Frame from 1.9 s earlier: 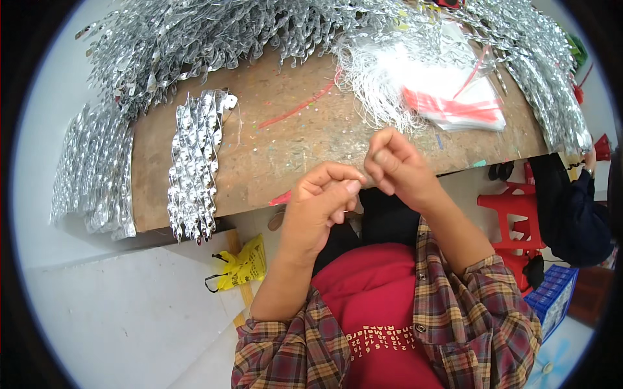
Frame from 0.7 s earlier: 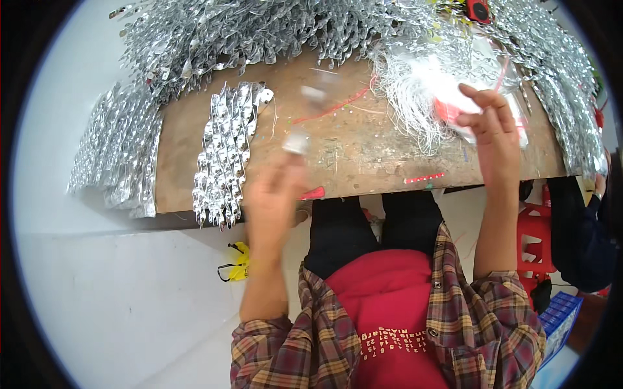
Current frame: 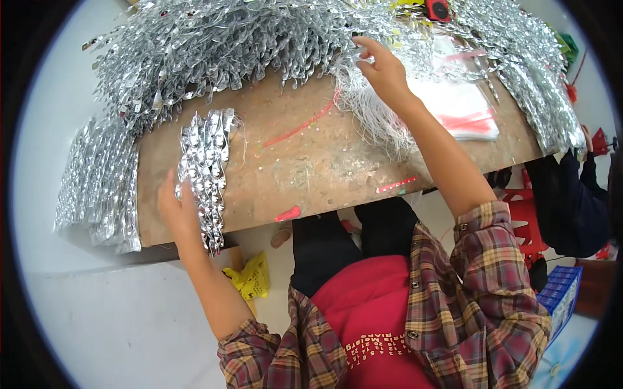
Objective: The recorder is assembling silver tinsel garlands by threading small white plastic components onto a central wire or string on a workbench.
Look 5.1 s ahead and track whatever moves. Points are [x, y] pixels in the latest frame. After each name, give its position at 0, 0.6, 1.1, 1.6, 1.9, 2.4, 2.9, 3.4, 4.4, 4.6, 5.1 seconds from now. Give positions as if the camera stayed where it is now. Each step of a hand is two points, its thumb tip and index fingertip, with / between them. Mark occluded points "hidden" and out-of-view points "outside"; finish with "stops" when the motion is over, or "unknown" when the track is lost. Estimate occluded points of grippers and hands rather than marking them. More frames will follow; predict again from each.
silver twisted spiral strip: [184, 179] [181, 191] hidden hidden hidden hidden hidden hidden hidden hidden hidden
silver twisted spiral strip: hidden [358, 164] [295, 200] [307, 206] [307, 206] [307, 208] [316, 179] [336, 196] [334, 198] [334, 198] [339, 196]
thin white string: hidden hidden hidden [385, 145] [362, 170] [356, 164] [350, 173] [358, 172] stops
left hand: [184, 183]/[171, 173] [303, 160]/[311, 153] [286, 148]/[284, 137] [307, 166]/[299, 152] [307, 167]/[299, 152] [307, 168]/[299, 154] [321, 183]/[312, 160] [346, 206]/[339, 179] [343, 209]/[332, 179] [344, 209]/[333, 178] [347, 208]/[339, 177]
right hand: [358, 62]/[355, 46] [355, 198]/[352, 197] [399, 181]/[396, 175] [394, 160]/[392, 160] [369, 201]/[365, 197] [368, 184]/[363, 181] [363, 173]/[361, 169] [370, 174]/[370, 161] [369, 174]/[370, 160] stops

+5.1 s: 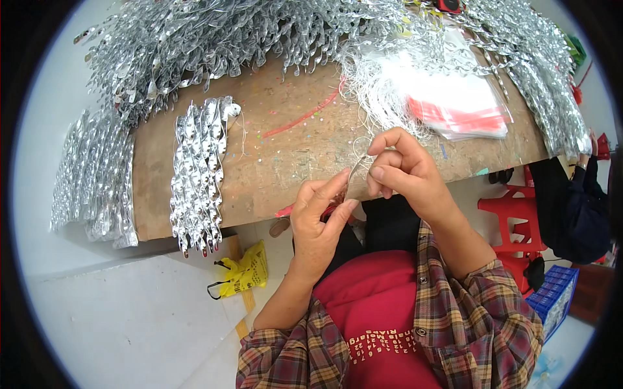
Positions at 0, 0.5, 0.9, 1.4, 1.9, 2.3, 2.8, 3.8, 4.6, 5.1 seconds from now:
silver twisted spiral strip: [344, 191] [359, 184] [356, 185] [308, 223] [340, 237] [357, 245] [338, 189] [361, 183] [362, 177] [353, 178]
thin white string: [366, 167] [367, 181] [360, 176] [373, 181] [383, 181] [392, 184] [380, 184] [387, 198] [371, 184] [399, 162]
left hand: [352, 205]/[345, 173] [350, 185]/[355, 175] [351, 177]/[353, 176] [353, 177]/[354, 171] [336, 200]/[333, 184] [349, 250]/[363, 236] [358, 192]/[359, 174] [383, 203]/[384, 190] [366, 191]/[362, 181] [358, 205]/[356, 180]
right hand: [379, 169]/[375, 153] [375, 180]/[371, 173] [371, 178]/[367, 176] [365, 157]/[363, 163] [418, 153]/[413, 159] [419, 158]/[411, 154] [397, 198]/[374, 153] [395, 193]/[369, 155] [382, 194]/[378, 180] [414, 168]/[412, 165]

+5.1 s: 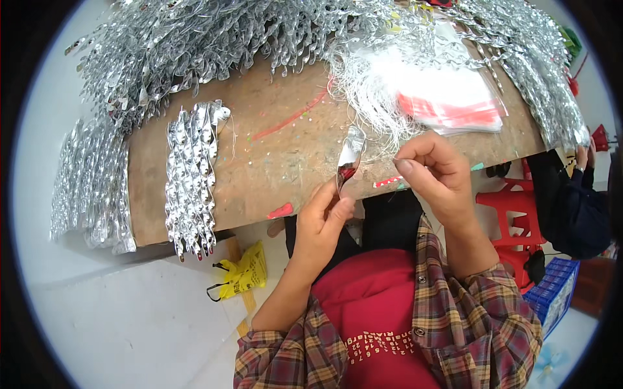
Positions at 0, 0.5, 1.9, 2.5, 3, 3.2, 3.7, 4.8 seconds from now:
silver twisted spiral strip: [344, 177] [349, 189] [349, 189] [349, 189] [351, 199] [355, 189] hidden [345, 218]
thin white string: [387, 160] [381, 164] [385, 158] [384, 159] [376, 171] [366, 183] [366, 182] [364, 189]
left hand: [349, 204]/[347, 180] [352, 211]/[341, 184] [353, 214]/[345, 189] [352, 213]/[342, 186] [353, 216]/[346, 189] [352, 198]/[350, 171] [355, 185]/[355, 180] [334, 229]/[341, 210]
right hand: [403, 166]/[401, 163] [393, 174]/[394, 175] [398, 162]/[398, 163] [397, 166]/[399, 165] [386, 171]/[382, 166] [383, 184]/[378, 178] [379, 182]/[370, 181] [392, 146]/[386, 152]

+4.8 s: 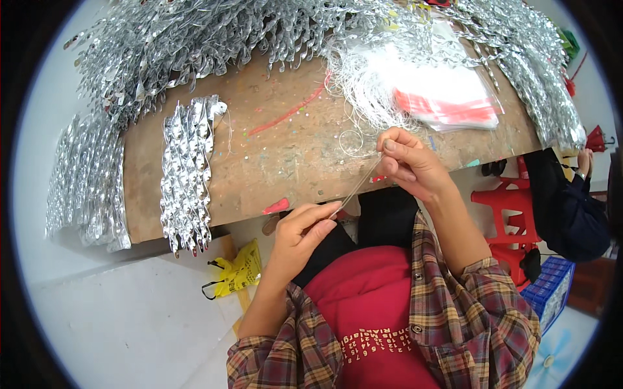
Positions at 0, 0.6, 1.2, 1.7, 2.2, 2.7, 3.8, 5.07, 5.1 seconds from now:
silver twisted spiral strip: [341, 214] [289, 239] [290, 233] [285, 230] [286, 223] [282, 223] [284, 222] stops
left hand: [330, 224]/[337, 206] [354, 200]/[355, 194] [350, 194]/[352, 189] [343, 189]/[347, 179] [347, 190]/[344, 183] [339, 186]/[345, 182] [342, 187]/[343, 185] [350, 191]/[354, 189] [349, 191]/[354, 189]
right hand: [389, 141]/[382, 147] [373, 165]/[364, 162] [367, 182]/[362, 176] [365, 181]/[362, 180] [360, 183]/[357, 174] [362, 184]/[358, 178] [367, 177]/[365, 176] [374, 161]/[365, 166] [376, 159]/[367, 164]

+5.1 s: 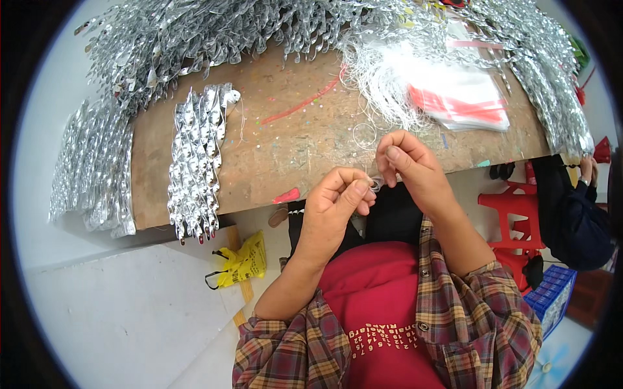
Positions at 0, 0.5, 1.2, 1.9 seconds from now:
right hand: [390, 153]/[380, 157] [380, 177]/[378, 177] [379, 187]/[376, 171] [378, 183]/[377, 179]

